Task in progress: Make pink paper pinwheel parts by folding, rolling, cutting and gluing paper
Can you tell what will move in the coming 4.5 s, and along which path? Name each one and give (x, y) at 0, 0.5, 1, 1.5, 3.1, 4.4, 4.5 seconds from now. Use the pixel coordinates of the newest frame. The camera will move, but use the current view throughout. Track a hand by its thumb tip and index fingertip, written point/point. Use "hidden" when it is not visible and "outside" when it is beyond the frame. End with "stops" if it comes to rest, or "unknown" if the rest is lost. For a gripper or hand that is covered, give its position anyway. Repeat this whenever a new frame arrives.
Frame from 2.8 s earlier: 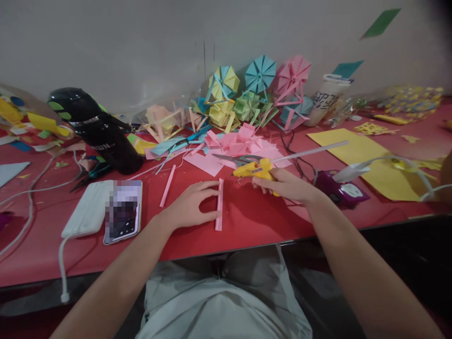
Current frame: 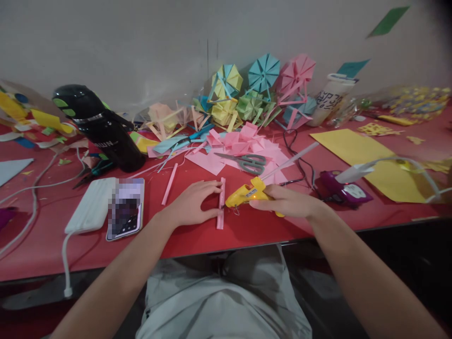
yellow hot glue gun: (251, 193) (252, 194) (255, 207) (252, 207) hidden (289, 142) (289, 142)
right hand: (247, 203)/(261, 209) (250, 208)/(255, 211) (258, 223)/(252, 220) (252, 225)/(251, 224) unknown

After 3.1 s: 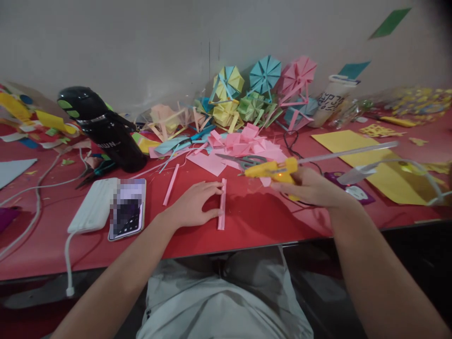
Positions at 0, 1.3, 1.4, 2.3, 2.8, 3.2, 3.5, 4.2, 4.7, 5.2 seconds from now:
left hand: (223, 213)/(225, 195) (222, 213)/(224, 195) (222, 213)/(224, 195) (222, 205)/(228, 198) (222, 203)/(223, 197) (221, 201)/(220, 202) (216, 203)/(221, 202) (217, 204)/(222, 206) (214, 206)/(220, 208) (216, 209)/(220, 211)

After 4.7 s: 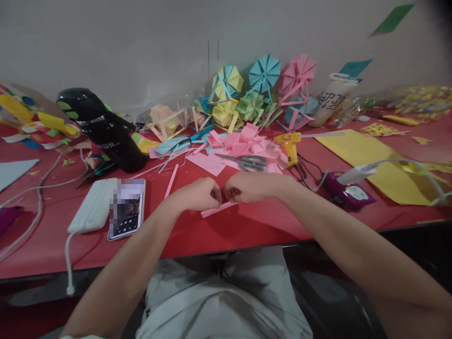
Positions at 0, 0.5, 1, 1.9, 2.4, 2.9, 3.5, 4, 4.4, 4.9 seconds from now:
left hand: (213, 206)/(219, 209) (215, 209)/(219, 211) (217, 208)/(220, 209) (223, 210)/(225, 206) (223, 209)/(224, 209) (206, 225)/(218, 206) (231, 246)/(225, 217) (231, 248)/(225, 217) (232, 248)/(226, 217) (232, 254)/(225, 218)
right hand: (237, 198)/(231, 203) (237, 201)/(230, 205) (240, 201)/(232, 207) (240, 201)/(235, 207) (235, 215)/(226, 209) (235, 219)/(221, 209) (235, 221)/(221, 208) (236, 221)/(224, 205) (234, 220)/(228, 200) (235, 218)/(231, 198)

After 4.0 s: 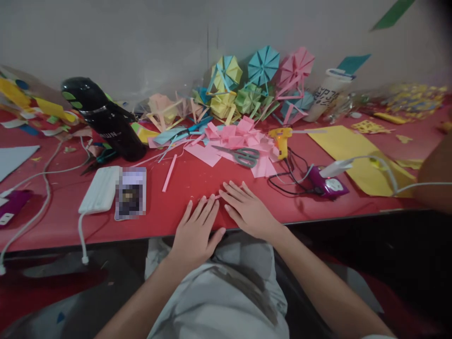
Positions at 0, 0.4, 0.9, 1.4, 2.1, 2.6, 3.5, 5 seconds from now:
pink paper rectangle: (203, 153) (203, 153) (203, 153) (203, 153) (203, 153) (203, 153) (203, 153) (206, 163)
left hand: (222, 228)/(219, 203) (223, 228)/(219, 203) (223, 232)/(219, 204) (224, 233)/(219, 204) (226, 235)/(220, 203) (226, 234)/(223, 202) (226, 234)/(225, 202) (194, 168)/(188, 160)
right hand: (228, 206)/(218, 192) (227, 205)/(222, 188) (228, 204)/(225, 187) (226, 212)/(219, 193) (231, 202)/(228, 184) (228, 203)/(225, 188) (229, 203)/(223, 188) (223, 168)/(221, 161)

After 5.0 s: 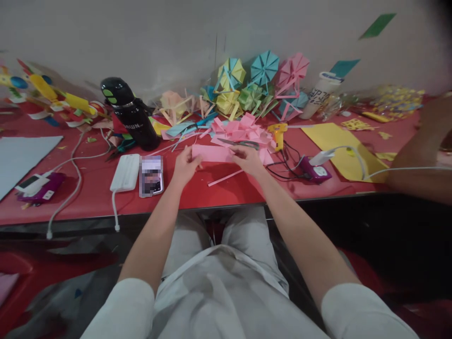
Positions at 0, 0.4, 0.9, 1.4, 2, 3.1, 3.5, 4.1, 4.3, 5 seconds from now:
pink paper rectangle: (213, 153) (216, 150) (218, 155) (219, 161) (220, 161) (219, 160) (219, 162) stops
left hand: (204, 155)/(199, 149) (206, 149)/(205, 145) (207, 152)/(207, 149) (214, 154)/(214, 153) (216, 155)/(214, 153) (215, 153)/(213, 150) (219, 154)/(217, 151) (216, 154)/(214, 153) stops
right hand: (229, 156)/(226, 151) (233, 147)/(229, 144) (234, 149)/(231, 146) (229, 151)/(228, 150) (228, 154)/(226, 151) (224, 153)/(223, 153) (225, 153)/(223, 154) (225, 152)/(225, 156) (225, 150)/(229, 159) (227, 148)/(235, 157)

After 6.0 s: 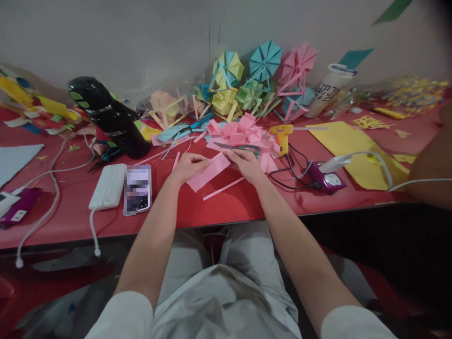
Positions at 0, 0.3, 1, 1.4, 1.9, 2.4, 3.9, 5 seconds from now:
pink paper rectangle: (209, 171) (211, 172) (212, 172) (213, 170) (214, 167) (215, 168) (214, 165) (215, 164)
left hand: (214, 162)/(211, 166) (218, 163)/(216, 166) (217, 167)/(211, 168) (209, 166)/(207, 167) (204, 158)/(202, 168) unknown
right hand: (226, 152)/(220, 154) (222, 156)/(223, 160) (223, 156)/(226, 161) (225, 154)/(227, 159) (230, 152)/(230, 154) (230, 151)/(230, 152) (225, 157)/(225, 159) (226, 156)/(226, 158)

